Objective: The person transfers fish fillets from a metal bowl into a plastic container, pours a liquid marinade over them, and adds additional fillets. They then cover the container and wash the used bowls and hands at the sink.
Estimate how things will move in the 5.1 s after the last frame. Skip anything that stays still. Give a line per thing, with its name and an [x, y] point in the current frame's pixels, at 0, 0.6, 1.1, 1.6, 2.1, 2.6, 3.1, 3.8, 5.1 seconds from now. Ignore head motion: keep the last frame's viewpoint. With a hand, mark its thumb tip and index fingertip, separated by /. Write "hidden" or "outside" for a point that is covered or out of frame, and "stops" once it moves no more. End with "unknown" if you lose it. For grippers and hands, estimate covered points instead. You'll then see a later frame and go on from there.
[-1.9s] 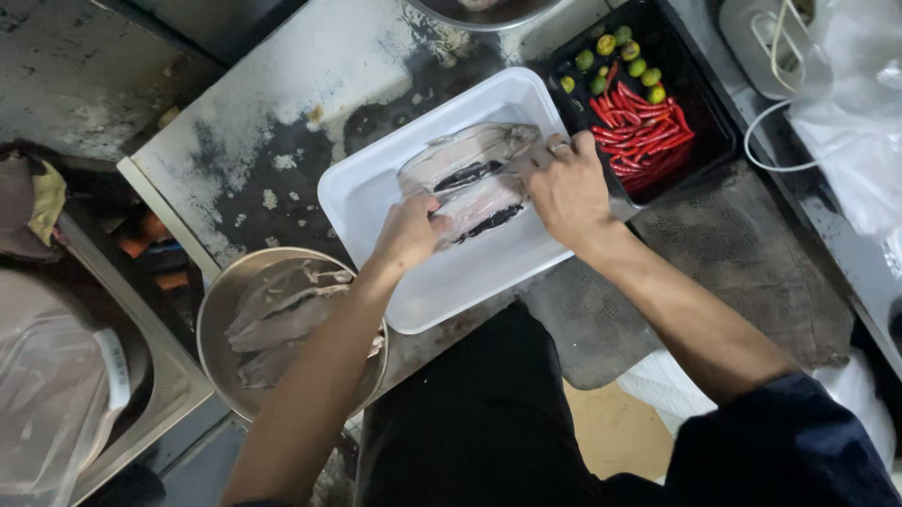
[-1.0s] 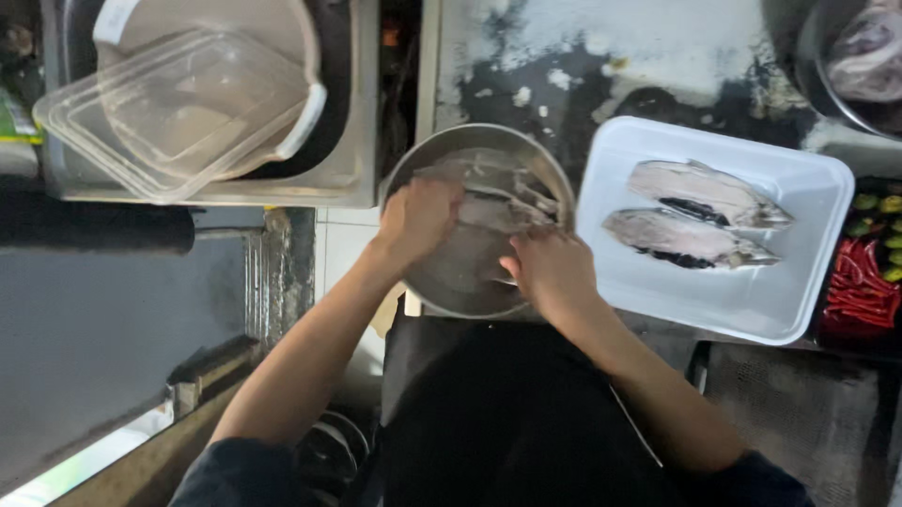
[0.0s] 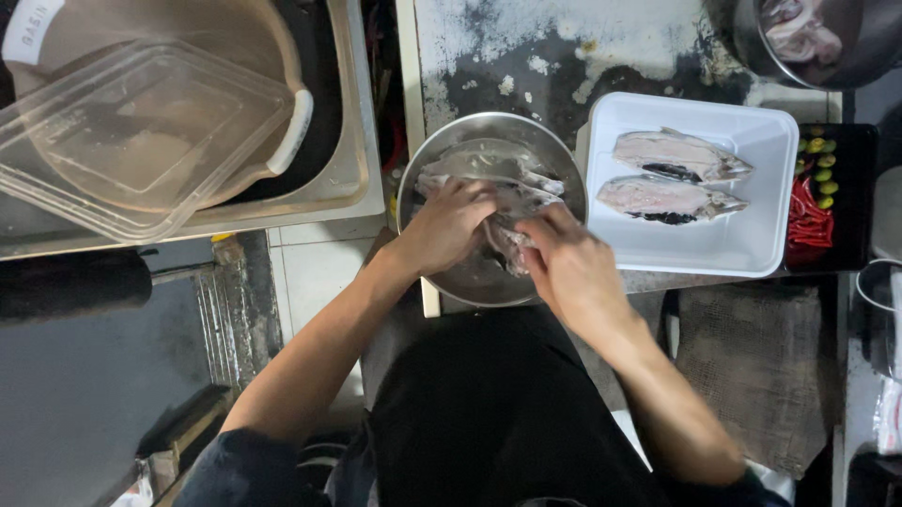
pink fish fillet: [505, 232] [597, 206] [668, 238] [672, 228] [690, 230] stops
pink fish fillet: [493, 187] [493, 187] [493, 187] [493, 187] [492, 186] [497, 199] [544, 191] [578, 190] [632, 176]
pink fish fillet: hidden hidden hidden hidden hidden hidden hidden [433, 168] [515, 188]
left hand: [480, 234]/[497, 207] [521, 200]/[524, 179] [617, 236]/[613, 218] [627, 211]/[625, 199] [456, 187]/[459, 171] [461, 199]/[470, 175] [496, 186]/[499, 163] [608, 140]/[602, 134] [481, 191]/[479, 176]
right hand: [531, 255]/[528, 234] [642, 236]/[648, 208] [700, 251]/[700, 244] [685, 229]/[692, 223] [515, 213]/[516, 197] [522, 205]/[524, 187] [584, 194]/[581, 180] [576, 203]/[593, 199] [580, 176]/[579, 164]

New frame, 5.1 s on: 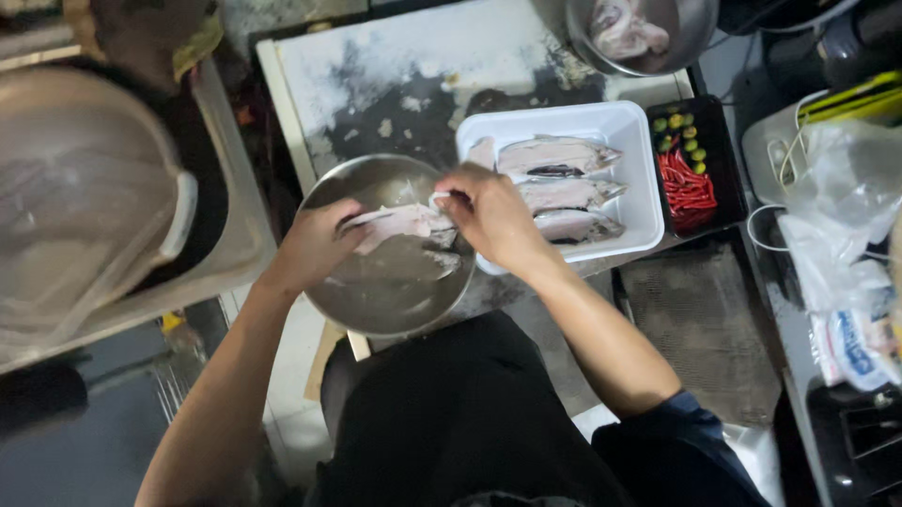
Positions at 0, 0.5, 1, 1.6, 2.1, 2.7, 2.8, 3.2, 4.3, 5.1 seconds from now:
pink fish fillet: [399, 223] [540, 178] [541, 168] [547, 155] stops
pink fish fillet: hidden hidden hidden [398, 246] [389, 251] [450, 221] [516, 205] [549, 203] [556, 191] [556, 191]
left hand: [369, 232]/[367, 218] [498, 174]/[501, 162] [510, 167]/[504, 153] [374, 248]/[370, 216] [399, 258]/[399, 244] [407, 229]/[405, 207] [461, 217]/[463, 200] [514, 203]/[513, 183] [390, 254]/[399, 230] [397, 254]/[387, 239]
right hand: [441, 202]/[438, 191] [596, 171]/[596, 158] [588, 169]/[590, 154] [421, 253]/[435, 242] [417, 248]/[409, 237] [500, 222]/[494, 203] [554, 206]/[557, 189] [588, 201]/[590, 196] [431, 248]/[429, 242] [435, 245]/[433, 232]

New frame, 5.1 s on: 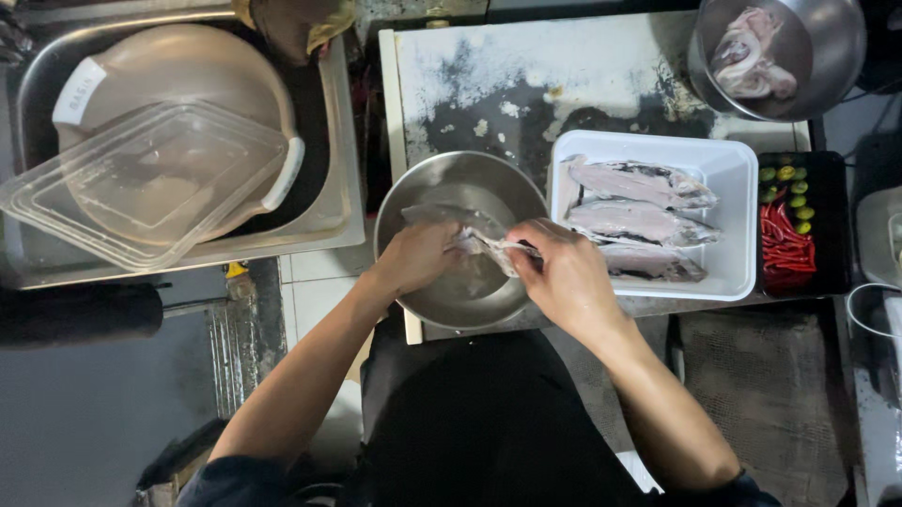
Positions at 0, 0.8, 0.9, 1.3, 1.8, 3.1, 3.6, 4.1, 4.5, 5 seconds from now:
small steel mixing bowl: [462, 241] [462, 241] [462, 241] [462, 241] [462, 241] [462, 241] [462, 241] [462, 241] [462, 241] [457, 219]
pink fish fillet: [489, 245] [635, 259] [628, 266] [631, 254] [632, 261] stops
pink fish fillet: [448, 217] [448, 217] [448, 217] [448, 217] [466, 230] [635, 208] [616, 189] [613, 183] [650, 197] [650, 197]
left hand: [465, 253]/[458, 237] [591, 255]/[590, 245] [594, 259]/[590, 250] [591, 241]/[587, 230] [439, 216]/[442, 208] [564, 209]/[563, 202] [569, 171]/[564, 167] [583, 175]/[582, 162] [353, 260]/[342, 260] [413, 283]/[430, 272]
right hand: [513, 253]/[514, 239] [685, 260]/[686, 250] [677, 266]/[676, 263] [668, 251]/[670, 249] [507, 247]/[506, 242] [696, 208]/[700, 201] [669, 196]/[669, 202] [626, 174]/[624, 167] [526, 301]/[520, 303] [517, 284]/[498, 291]

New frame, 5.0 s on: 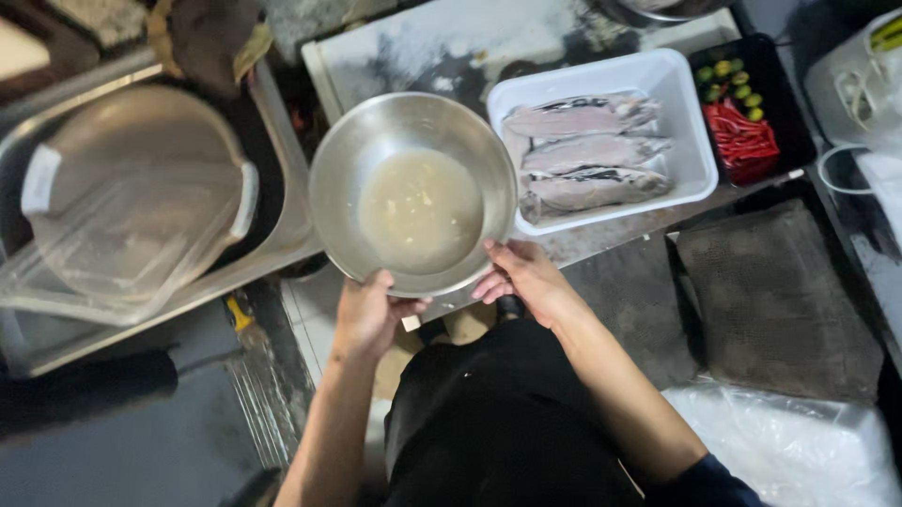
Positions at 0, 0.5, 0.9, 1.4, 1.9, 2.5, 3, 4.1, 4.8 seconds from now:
small steel mixing bowl: [411, 194] [448, 110] [504, 64] [557, 47] [525, 90] [476, 93] [617, 20] [559, 114] [456, 36]
white rectangular plastic container: [602, 141] [602, 141] [602, 141] [579, 155] [539, 199] [529, 197] [549, 177] stops
left hand: [392, 270]/[407, 257] [413, 199]/[406, 168] [453, 158]/[413, 108] [493, 135]/[448, 84] [455, 189]/[415, 123] [405, 212]/[346, 145] [489, 142]/[440, 63] [459, 206]/[425, 152] [398, 67]/[380, 74]
right hand: [492, 243]/[478, 258] [581, 240]/[575, 233] [662, 172]/[658, 163] [657, 166]/[653, 156] [623, 209]/[616, 199] [623, 196]/[615, 193] [723, 70]/[757, 18] [658, 135]/[662, 112] [615, 212]/[608, 201]

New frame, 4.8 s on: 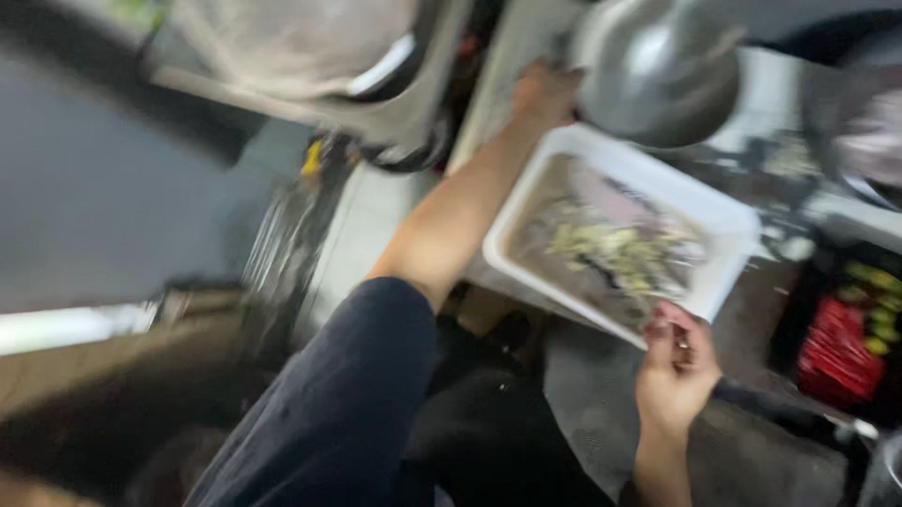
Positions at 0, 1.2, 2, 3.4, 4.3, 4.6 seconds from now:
small steel mixing bowl: [657, 70] hidden [695, 76] stops
large gray basin: hidden [399, 128] [300, 259] [549, 305] [751, 423] [836, 494]
pale marinated fish fillet: hidden [395, 145] [325, 282] [546, 347] [816, 156] [646, 209]
pale marinated fish fillet: hidden [393, 124] [294, 249] [541, 254] [719, 349] [808, 406]
pale marinated fish fillet: hidden [378, 121] [268, 260] [476, 281] [644, 338] [721, 382]
left hand: [589, 64]/[570, 59] [277, 372]/[290, 372] [247, 257]/[246, 246] [535, 375]/[544, 382] [811, 137]/[846, 127] [666, 209]/[688, 206]
right hand: [661, 321]/[663, 307] [401, 174]/[397, 182] [375, 321]/[376, 315] [582, 446]/[584, 434] outside outside

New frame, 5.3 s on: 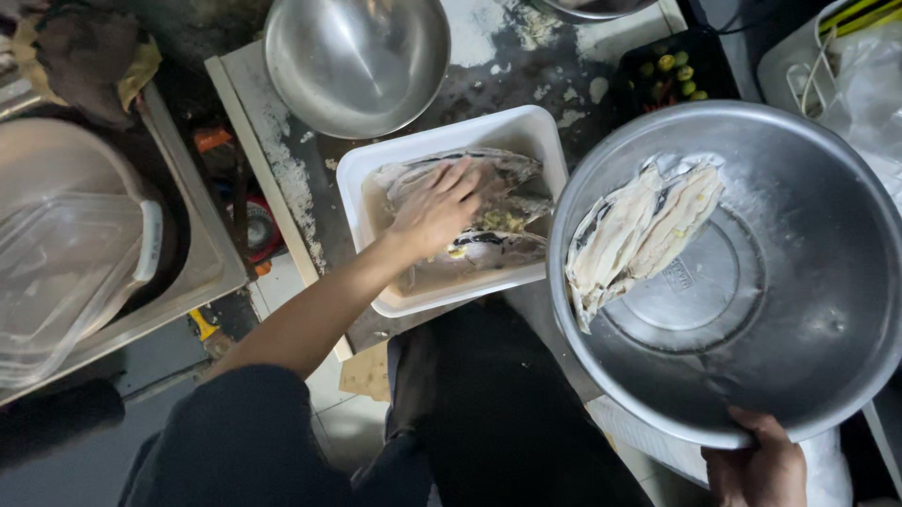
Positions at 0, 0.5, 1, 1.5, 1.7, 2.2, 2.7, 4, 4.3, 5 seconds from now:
large gray basin: [733, 272] [669, 235] [616, 207] [592, 206] [612, 211] [751, 230] [743, 240] [596, 163] [667, 176] [734, 197]
pale marinated fish fillet: [674, 225] [626, 194] [578, 168] [655, 123] [725, 77] [457, 220] [483, 213] hidden [441, 233] [441, 233]
pale marinated fish fillet: [609, 242] [560, 223] [516, 205] [488, 236] [500, 225] [638, 215] [629, 219] [581, 124] [525, 116] [489, 251]
left hand: [471, 209]/[494, 179] [526, 180]/[537, 167] [551, 262]/[546, 257] [682, 105]/[698, 76] [725, 49]/[737, 15] [495, 194]/[506, 189] [491, 219]/[493, 204] [600, 84]/[623, 53] [524, 36]/[526, 49] [521, 247]/[532, 229]
right hand: [742, 409]/[732, 395] [699, 366]/[698, 359] [679, 331]/[669, 322] [674, 330]/[662, 319] [693, 338]/[678, 321] [780, 382]/[775, 377] [762, 386]/[761, 373] [688, 291]/[678, 275] [733, 315]/[719, 297] [766, 344]/[767, 291]

